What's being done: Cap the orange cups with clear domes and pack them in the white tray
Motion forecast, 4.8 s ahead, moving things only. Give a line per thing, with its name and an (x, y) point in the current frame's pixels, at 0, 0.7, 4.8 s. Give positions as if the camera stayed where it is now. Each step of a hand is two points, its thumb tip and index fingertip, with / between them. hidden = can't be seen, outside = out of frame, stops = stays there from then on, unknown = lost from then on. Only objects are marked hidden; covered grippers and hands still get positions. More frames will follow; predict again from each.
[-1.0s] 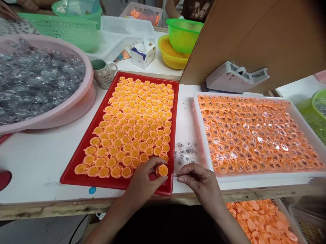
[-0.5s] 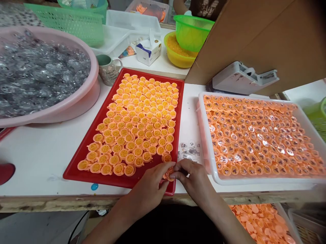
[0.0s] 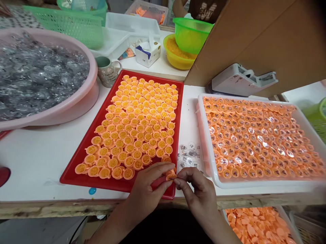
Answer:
orange cup: (171, 174) (173, 181) hidden
left hand: (170, 181)/(176, 167) (171, 182)/(180, 177) unknown
right hand: (178, 179)/(178, 182) (186, 187)/(178, 188) unknown

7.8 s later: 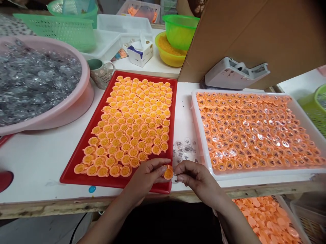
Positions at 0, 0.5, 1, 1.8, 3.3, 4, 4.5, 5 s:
clear dome: (175, 176) (171, 165) (174, 174) (170, 172) hidden hidden hidden hidden
orange cup: (156, 150) (156, 150) (156, 150) (156, 150) (160, 154) (158, 167) (162, 166) (163, 165)
clear dome: hidden hidden hidden hidden hidden (182, 166) (184, 172) (174, 168)
left hand: (170, 165)/(173, 161) (175, 174)/(178, 162) (175, 176)/(181, 163) (172, 173)/(174, 167) (160, 157)/(157, 153) (164, 171)/(164, 163) (169, 174)/(169, 163) (163, 162)/(166, 158)
right hand: (176, 177)/(175, 178) (177, 168)/(174, 165) (184, 178)/(177, 175) (176, 174)/(172, 168) (233, 121)/(230, 119) (189, 175)/(178, 167) (186, 169)/(183, 171) (176, 169)/(176, 164)

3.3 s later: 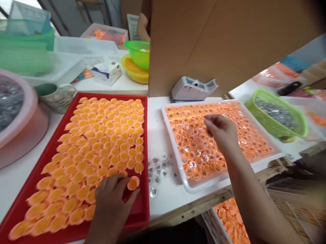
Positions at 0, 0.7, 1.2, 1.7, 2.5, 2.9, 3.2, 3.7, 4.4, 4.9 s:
orange cup: (133, 183) (125, 206) (128, 205) (127, 203) (130, 200) (134, 200) (136, 198) (133, 201) (143, 197) hidden
clear dome: hidden (159, 191) (160, 200) (145, 200) (138, 210) (142, 203) (142, 201) (138, 204) (148, 201) hidden
left hand: (133, 188)/(129, 183) (135, 207)/(136, 194) (139, 211)/(140, 194) (132, 197)/(137, 189) (135, 196)/(140, 189) (140, 200)/(144, 193) (141, 200)/(144, 192) (137, 206)/(138, 188) (142, 202)/(147, 190) unknown
right hand: (194, 135)/(192, 133) (167, 200)/(155, 194) (161, 195)/(159, 198) (146, 201)/(147, 194) (140, 207)/(145, 205) (143, 200)/(148, 202) (144, 198)/(151, 200) (147, 206)/(142, 207) (151, 202)/(149, 198) unknown

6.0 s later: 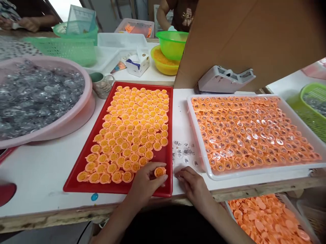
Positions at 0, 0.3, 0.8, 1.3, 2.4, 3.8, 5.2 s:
orange cup: (160, 172) (163, 169) (163, 166) (163, 163) (167, 169) (258, 108) hidden
clear dome: (178, 175) (179, 176) (173, 171) (171, 171) (168, 172) (258, 106) hidden
orange cup: (157, 146) (157, 146) (157, 146) (157, 146) (157, 146) (147, 155) (164, 167)
left hand: (167, 174)/(166, 166) (163, 165)/(167, 161) (163, 163)/(166, 159) (162, 162)/(165, 158) (166, 170)/(170, 162) (150, 153)/(152, 150) (168, 168)/(167, 165)
right hand: (181, 177)/(175, 179) (179, 173)/(180, 176) (174, 173)/(175, 169) (175, 169)/(177, 171) (175, 172)/(172, 164) (256, 92)/(251, 99) (183, 170)/(180, 167)

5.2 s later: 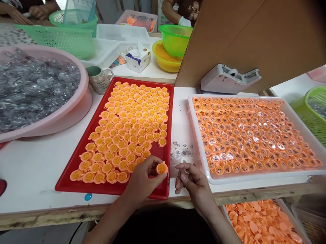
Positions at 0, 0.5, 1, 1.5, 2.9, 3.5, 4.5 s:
orange cup: (161, 169) (161, 168) (162, 167) (168, 169) (167, 171) (202, 143) hidden
clear dome: (180, 172) (172, 175) (170, 174) (170, 170) (168, 175) (201, 147) hidden
orange cup: (162, 142) (162, 142) (162, 142) (162, 142) (162, 142) (162, 142) (163, 151)
left hand: (165, 171)/(165, 168) (165, 174)/(166, 165) (165, 173)/(166, 165) (167, 173)/(172, 166) (166, 176)/(171, 169) (164, 150)/(165, 143) (161, 152)/(165, 150)
right hand: (181, 173)/(178, 169) (173, 173)/(175, 172) (174, 171)/(174, 169) (171, 168)/(175, 167) (173, 176)/(169, 171) (210, 142)/(208, 146) unknown

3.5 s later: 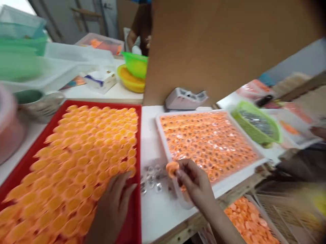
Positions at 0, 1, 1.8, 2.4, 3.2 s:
orange cup: (131, 172) (136, 184) (130, 212) (130, 213) (136, 217)
clear dome: hidden hidden (156, 206) (146, 215) (139, 216)
left hand: (134, 185)/(136, 175) (133, 186)/(138, 182) (133, 214)/(136, 207) (138, 217)/(140, 202) (139, 222)/(145, 203)

